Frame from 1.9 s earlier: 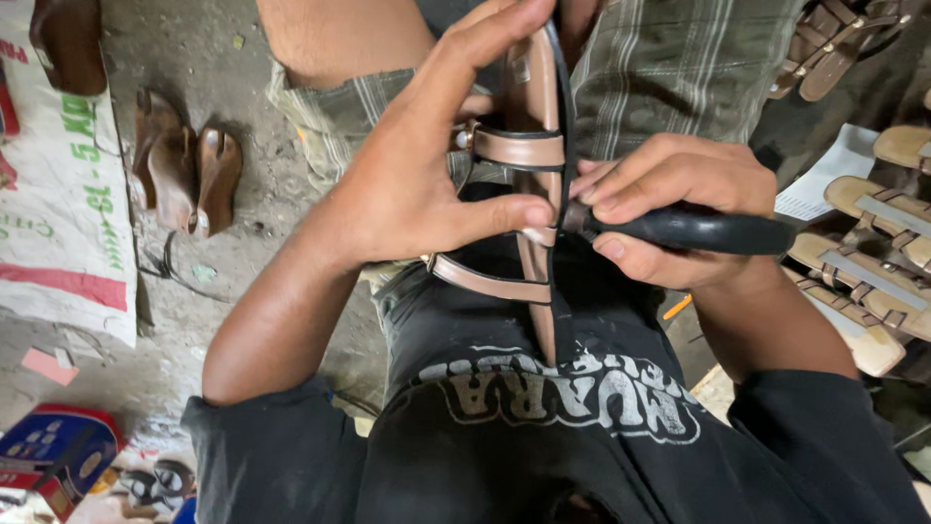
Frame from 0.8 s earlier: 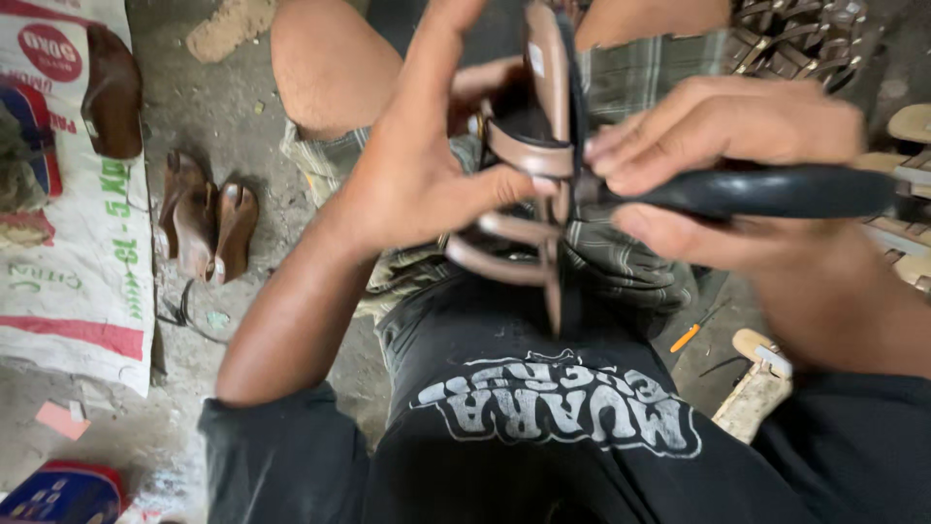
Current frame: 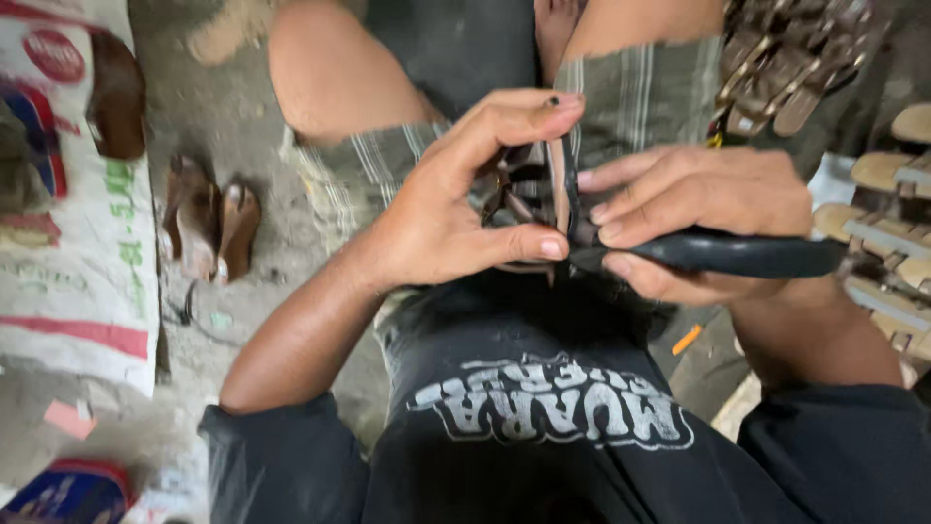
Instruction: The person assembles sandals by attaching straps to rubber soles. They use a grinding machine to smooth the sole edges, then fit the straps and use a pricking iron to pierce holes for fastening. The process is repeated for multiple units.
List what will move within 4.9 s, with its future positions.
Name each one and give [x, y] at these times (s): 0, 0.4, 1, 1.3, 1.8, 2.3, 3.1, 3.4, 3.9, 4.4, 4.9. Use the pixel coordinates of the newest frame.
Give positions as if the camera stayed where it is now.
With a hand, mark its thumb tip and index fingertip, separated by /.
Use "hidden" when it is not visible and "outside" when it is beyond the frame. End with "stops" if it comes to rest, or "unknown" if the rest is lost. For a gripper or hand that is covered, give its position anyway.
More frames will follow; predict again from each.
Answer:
brown strappy sandal with black sole: [544, 204] [552, 199] [564, 230] [559, 165] [531, 267] [507, 255] [476, 191] [501, 197] [512, 221] [520, 231] [525, 234]
black-handled hammer: [706, 253] [713, 243] [749, 237] [788, 259] [657, 274] [648, 296] [587, 285] [639, 291] [634, 305] [639, 313] [645, 278]
left hand: [559, 253]/[563, 133] [569, 239]/[573, 144] [585, 249]/[592, 187] [569, 246]/[588, 66] [543, 294]/[580, 227] [556, 320]/[587, 237] [500, 238]/[490, 108] [524, 296]/[519, 129] [544, 314]/[519, 157] [535, 351]/[552, 200] [540, 323]/[557, 214]
right hand: [612, 255]/[616, 227] [622, 248]/[633, 216] [647, 258]/[654, 219] [636, 246]/[662, 195] [594, 293]/[595, 271] [590, 332]/[585, 309] [534, 301]/[546, 252] [582, 302]/[582, 286] [569, 313]/[573, 296] [570, 333]/[571, 321] [582, 311]/[577, 295]

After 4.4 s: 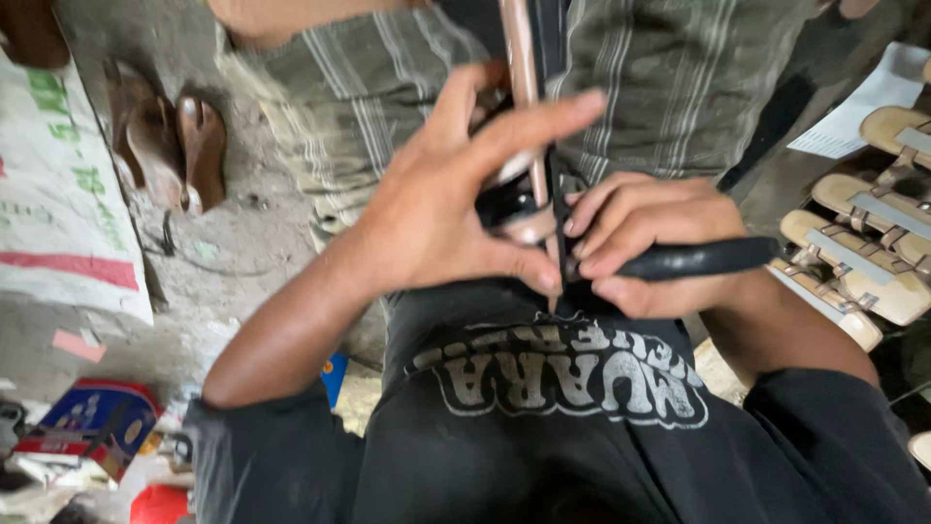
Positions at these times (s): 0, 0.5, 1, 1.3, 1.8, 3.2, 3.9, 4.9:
brown strappy sandal with black sole: [535, 160] [540, 162] [532, 152] [520, 146] [533, 149] [549, 165] [487, 60] outside
black-handled hammer: [676, 261] [687, 216] [692, 223] [679, 227] [688, 212] [737, 154] hidden [597, 176]
left hand: [548, 306]/[582, 117] [555, 275]/[587, 137] [492, 220]/outside [523, 247]/[508, 18] [547, 207]/[540, 2] [556, 204]/[585, 41] outside outside
right hand: [589, 281]/[592, 268] [606, 258]/[601, 237] [620, 264]/[615, 242] [617, 265]/[609, 242] [621, 241]/[619, 219] [635, 222]/[634, 198] [656, 181]/[675, 104] outside

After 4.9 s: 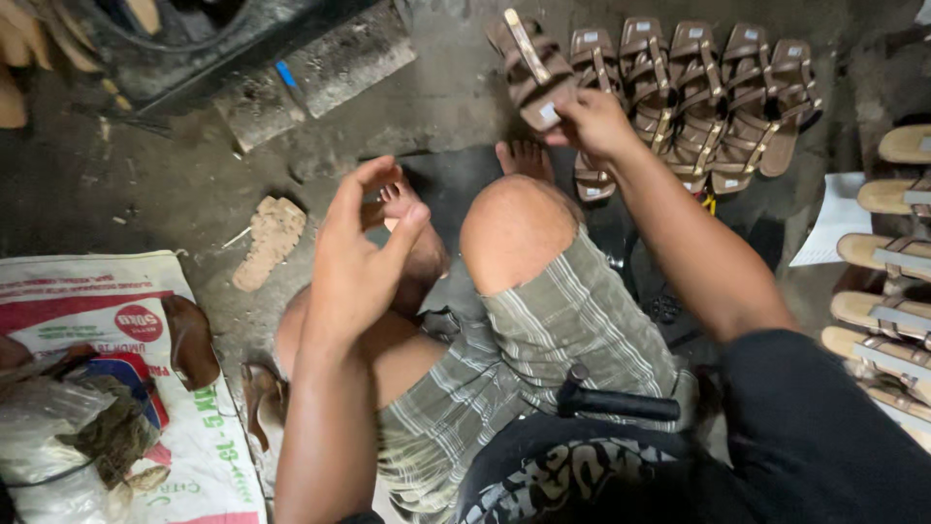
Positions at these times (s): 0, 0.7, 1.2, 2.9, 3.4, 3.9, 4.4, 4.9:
brown strappy sandal with black sole: [532, 70] [513, 77] [547, 96] [611, 84] stops
left hand: [419, 216]/[386, 165] [456, 219]/[424, 158] [444, 238]/[417, 185] [294, 263]/[261, 237] unknown
right hand: [553, 93]/[541, 96] [510, 91]/[534, 57] [570, 88]/[591, 78] [721, 417]/[734, 426] [689, 443]/[675, 442] [691, 467]/[665, 452] [710, 436]/[679, 423] [807, 408]/[784, 383]

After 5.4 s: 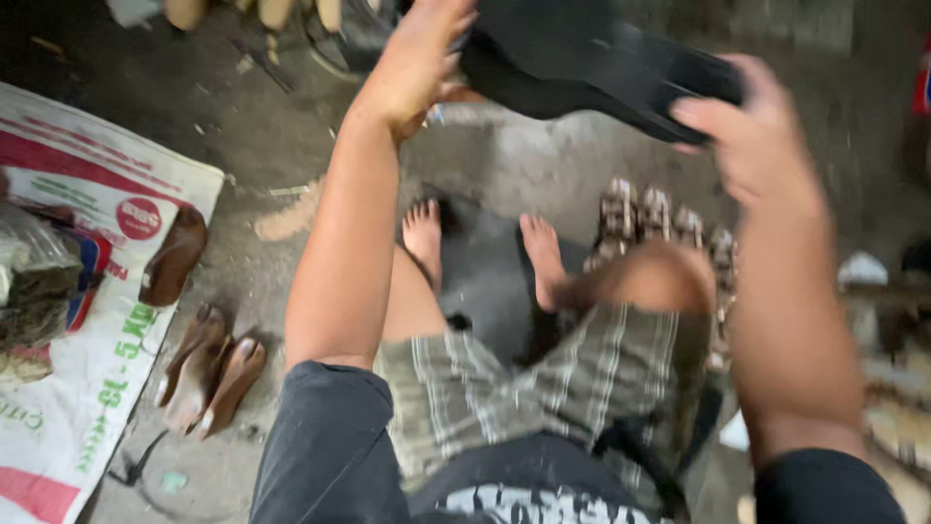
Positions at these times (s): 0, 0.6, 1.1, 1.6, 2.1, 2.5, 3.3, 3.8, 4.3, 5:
black rubber sole: [596, 51] [460, 25] [459, 27] outside [569, 60] [566, 80] [548, 105] [535, 95] [535, 101] [508, 119]
black rubber sole: [582, 90] [464, 50] [457, 54] [470, 40] stops
left hand: [477, 18]/outside [392, 19]/[371, 2] [402, 29]/[377, 15] outside [563, 103]/[578, 32] [561, 115]/[576, 73] [485, 35]/[556, 99] [527, 103]/[549, 81] [520, 100]/[542, 96] [501, 116]/[511, 121]
right hand: [692, 122]/[703, 77] [511, 21]/[527, 7] [515, 11]/outside outside [636, 38]/[618, 21] [619, 79]/[622, 47] [611, 40]/[601, 23] outside/[629, 3] [655, 7]/outside [560, 129]/[548, 64]

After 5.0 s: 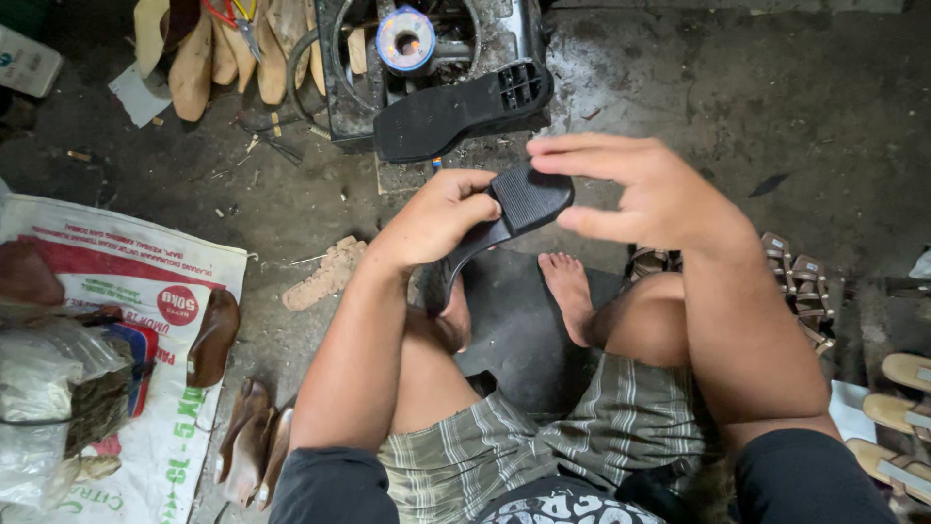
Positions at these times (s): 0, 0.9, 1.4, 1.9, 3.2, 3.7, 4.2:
black rubber sole: [506, 215] [416, 6] [449, 57] [390, 35] [431, 21] [437, 70] [410, 47]
left hand: [499, 208]/[512, 205] [391, 85]/[349, 40] [435, 129]/[404, 88] [381, 90]/[342, 59] [398, 105]/[338, 37] [410, 135]/[383, 110] [412, 105]/[387, 84]
right hand: [564, 229]/[540, 163] [468, 45]/outside [514, 80]/[510, 3] [532, 42]/outside [478, 65]/outside [506, 90]/[522, 3] [562, 78]/outside

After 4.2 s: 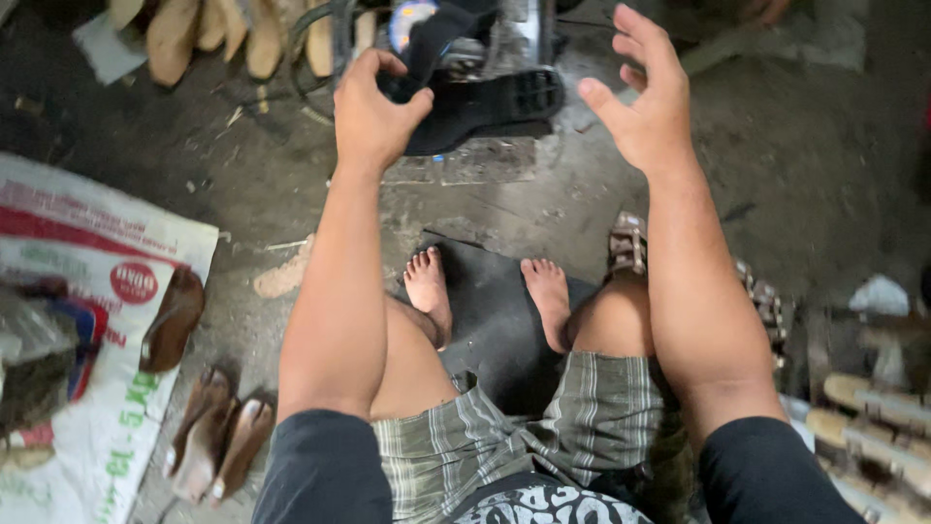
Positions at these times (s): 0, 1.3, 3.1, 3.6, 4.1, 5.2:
black rubber sole: [436, 41] [612, 438] [633, 389] stops
tan sandal upper with grey strip: hidden outside hidden hidden [515, 11] [574, 496]
left hand: [429, 99]/[406, 75] [571, 410]/[583, 382] [594, 206]/[559, 172] [602, 212]/[566, 182] [520, 108]/[419, 59] [546, 426]/[543, 387]
right hand: [582, 92]/[625, 12] outside unknown

